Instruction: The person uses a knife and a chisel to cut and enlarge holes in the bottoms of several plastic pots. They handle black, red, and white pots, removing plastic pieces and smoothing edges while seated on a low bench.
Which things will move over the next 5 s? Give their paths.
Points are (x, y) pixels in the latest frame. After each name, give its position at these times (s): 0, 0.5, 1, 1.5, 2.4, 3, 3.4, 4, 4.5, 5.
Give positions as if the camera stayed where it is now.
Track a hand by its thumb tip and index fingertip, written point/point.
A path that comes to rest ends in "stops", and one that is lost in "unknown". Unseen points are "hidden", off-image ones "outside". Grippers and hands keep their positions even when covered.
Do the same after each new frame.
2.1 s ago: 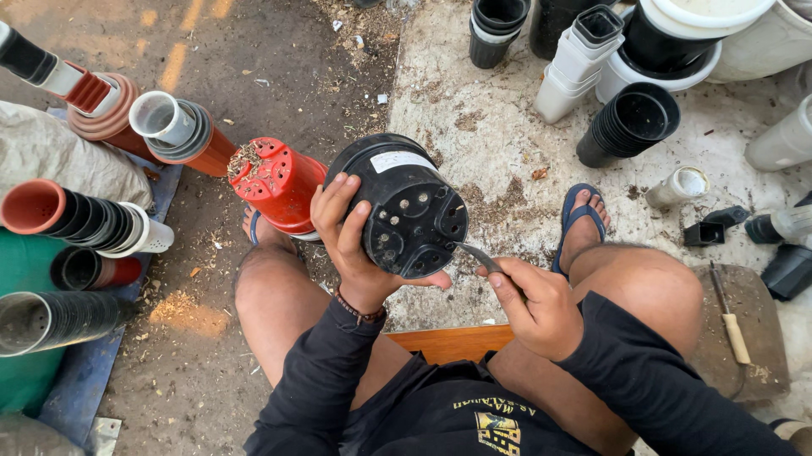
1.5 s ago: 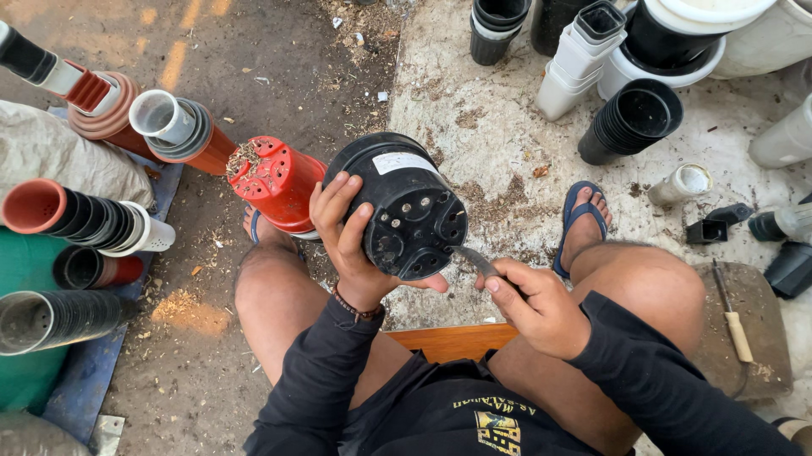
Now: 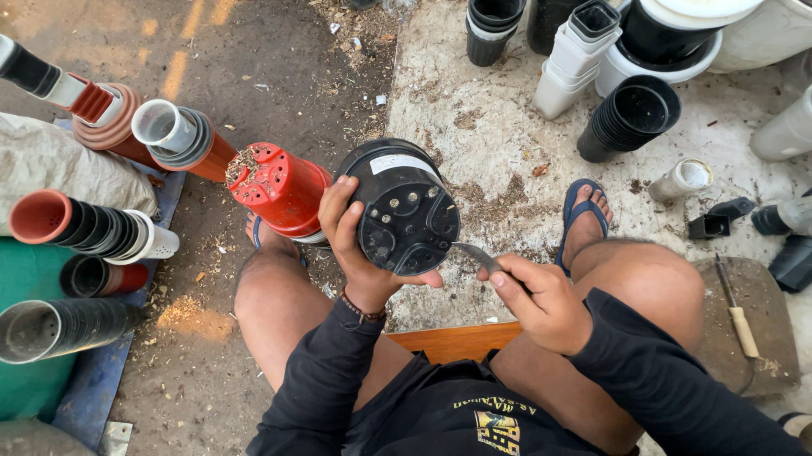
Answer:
black plastic pot with white label: (400, 209) (404, 210) (413, 214) (431, 222) (448, 231) (674, 60) (655, 75) (636, 91) stops
knife with yellow-green handle: (492, 265) (484, 263) (503, 262) (517, 247) (550, 221) (705, 71) (655, 90) (703, 279) hidden hidden
left hand: (448, 282)/(354, 206) (451, 278)/(362, 202) (462, 289)/(378, 208) (477, 298)/(419, 215) (454, 318)/(409, 211) (401, 213)/(402, 230) (399, 201)/(394, 185) (401, 202)/(391, 177) (399, 240)/(398, 223) (304, 267)/(255, 241)
right hand: (496, 276)/(484, 276) (486, 279)/(475, 277) (505, 271)/(493, 265) (486, 246)/(495, 216) (519, 218)/(507, 201) (680, 73)/(704, 76) (646, 93)/(654, 85) (696, 286)/(713, 268) (700, 271)/(713, 262) (465, 142)/(454, 93)

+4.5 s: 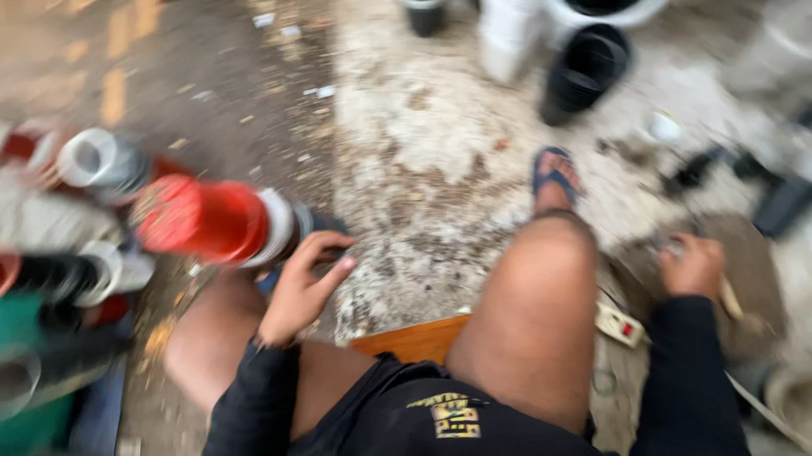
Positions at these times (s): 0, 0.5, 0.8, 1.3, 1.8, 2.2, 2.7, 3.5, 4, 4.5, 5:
red plastic pot: (200, 219) (200, 219) (214, 220) (258, 190) (272, 129) (342, 60) (421, 152) (447, 124) (386, 244) (381, 295) (381, 295)
black plastic pot with white label: hidden hidden hidden hidden (280, 206) (249, 192) (229, 191) (229, 191) (229, 191) (229, 191) (250, 187)
stack of white and black pots: (282, 231) (282, 231) (300, 254) (313, 233) (322, 220) (319, 235) (325, 229) (325, 229) (325, 229) (325, 229) (329, 218)
left hand: (350, 262)/(348, 244) (262, 294)/(208, 272) (285, 256)/(205, 218) (301, 237)/(224, 200) (305, 229)/(225, 194) (286, 239)/(210, 209) (274, 239)/(219, 214) (228, 233)/(221, 213) (163, 205)/(125, 192) (264, 257)/(191, 231) (301, 236)/(225, 194)
right hand: (664, 250)/(676, 240) (404, 156)/(386, 106) (217, 254)/(165, 152) (231, 214)/(206, 119) (231, 136)/(237, 41) (333, 22)/(318, 1) (431, 125)/(419, 137) (420, 119)/(449, 77) (366, 242)/(350, 200) (282, 238)/(287, 169) (232, 203)/(210, 120)

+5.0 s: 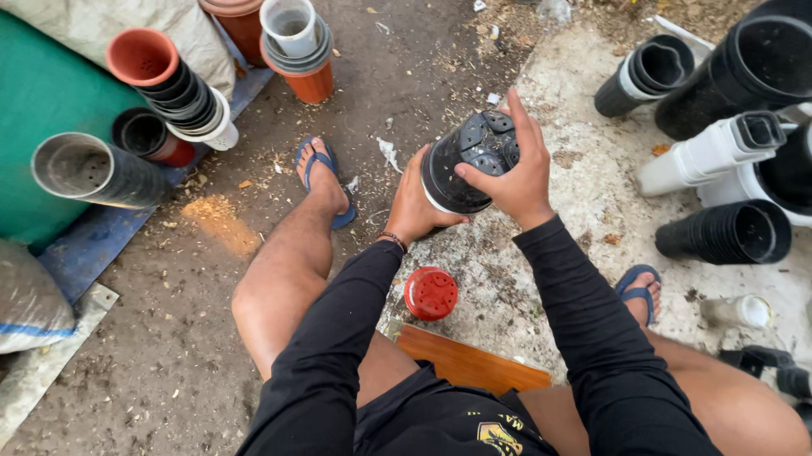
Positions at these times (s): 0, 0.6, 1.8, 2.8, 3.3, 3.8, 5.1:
black plastic pot with white label: (472, 160) (647, 86) (602, 164) (580, 196) (600, 222) (573, 222) (568, 198)
stack of white and black pots: (438, 205) (446, 176) (398, 171) stops
left hand: (465, 224)/(424, 144) (456, 223)/(413, 147) (493, 273)/(472, 242) (558, 180)/(559, 186) (583, 217)/(576, 222) (533, 186)/(559, 188) (531, 171)/(562, 171)
right hand: (460, 167)/(516, 89) (721, 87)/(748, 29) (577, 168)/(640, 140) (650, 297)/(664, 277) (633, 263)/(666, 202) (661, 241)/(642, 215) (646, 293)/(685, 195)

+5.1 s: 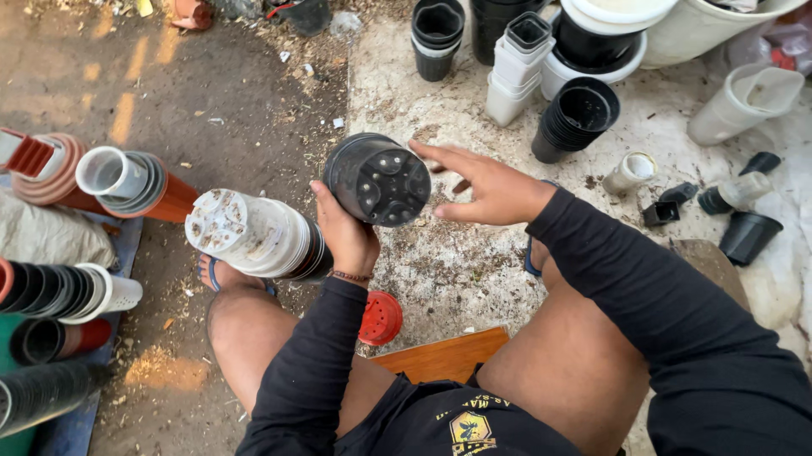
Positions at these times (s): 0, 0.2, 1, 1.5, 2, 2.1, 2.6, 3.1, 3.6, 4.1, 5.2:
black plastic pot with white label: (378, 180) (399, 183) (413, 196) (380, 182) (377, 183) (376, 183) (367, 182) (376, 181) (367, 178) (388, 187) (397, 188)
wooden-handled metal tool: hidden hidden (739, 302) (739, 302) (734, 293) (740, 293) (744, 290) (789, 299) outside outside (623, 224)
left hand: (312, 185)/(342, 167) (332, 184)/(355, 169) (424, 240)/(380, 160) (384, 207)/(348, 159) (380, 209)/(345, 163) (380, 210)/(343, 162) (370, 207)/(334, 166) (384, 215)/(333, 164) (383, 222)/(330, 166) (413, 234)/(335, 149) (421, 233)/(386, 184)
right hand: (430, 230)/(411, 137) (420, 242)/(406, 135) (498, 221)/(509, 171) (726, 310)/(704, 312) (735, 302)/(717, 300) (734, 302)/(723, 297) (732, 297)/(740, 300) (779, 318)/(774, 313) outside (800, 155)/(811, 134) (645, 247)/(654, 236)

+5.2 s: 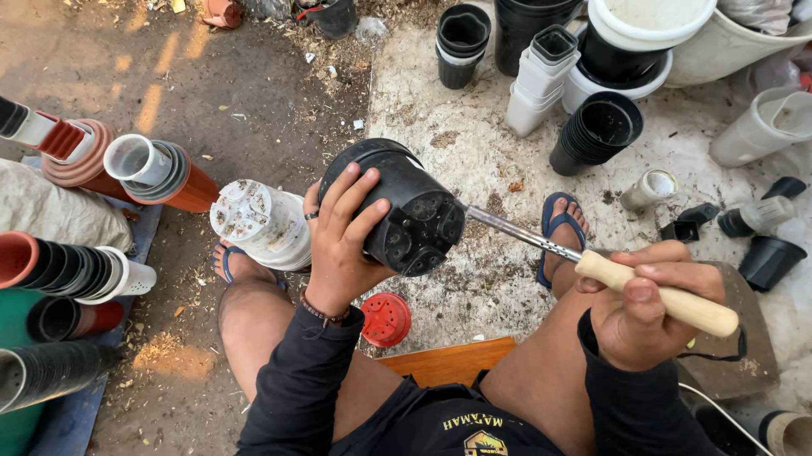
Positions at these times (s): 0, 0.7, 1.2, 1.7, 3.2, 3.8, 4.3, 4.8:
wooden-handled metal tool: (603, 269) (594, 271) (588, 275) (591, 274) (584, 281) (580, 288) stops
left hand: (419, 251)/(383, 202) (421, 249)/(395, 207) (419, 249)/(400, 210) (421, 249)/(411, 214) (418, 240)/(392, 203) (414, 238)/(380, 197) (415, 237)/(381, 198) (418, 239)/(387, 197)
right hand: (644, 284)/(655, 272) (631, 287)/(654, 268) (619, 291)/(636, 275) (620, 282)/(637, 271) (614, 294)/(631, 280) (611, 298)/(621, 290) (602, 297)/(617, 286) (600, 291)/(617, 288)

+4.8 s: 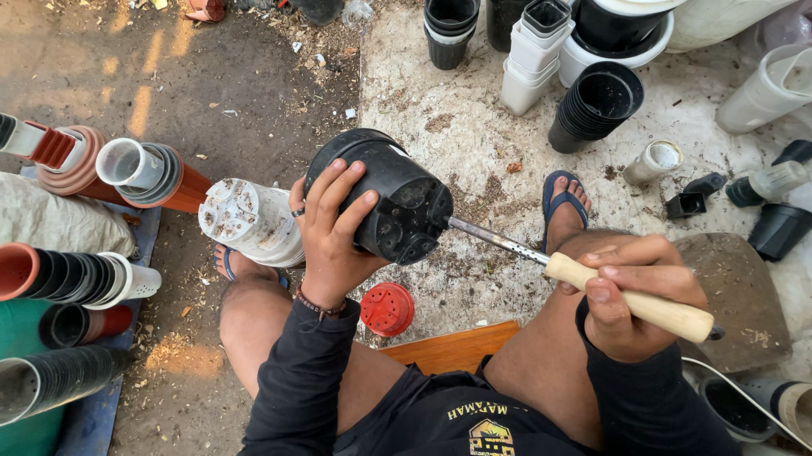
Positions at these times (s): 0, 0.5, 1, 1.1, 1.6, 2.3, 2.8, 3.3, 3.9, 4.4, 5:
wooden-handled metal tool: (574, 272) (567, 283) (556, 282) (556, 281) (557, 285) (564, 294) (557, 290) (555, 290) (564, 290) (557, 288) (553, 287)
right hand: (599, 276)/(617, 271) (598, 289)/(611, 279) (580, 291)/(591, 278) (582, 288)/(591, 278) (575, 290)/(590, 280) (591, 300)/(604, 293) (578, 291)/(593, 286) (574, 294)/(589, 289) (592, 296)/(606, 286) (584, 291)/(592, 285) (577, 288)/(589, 281)

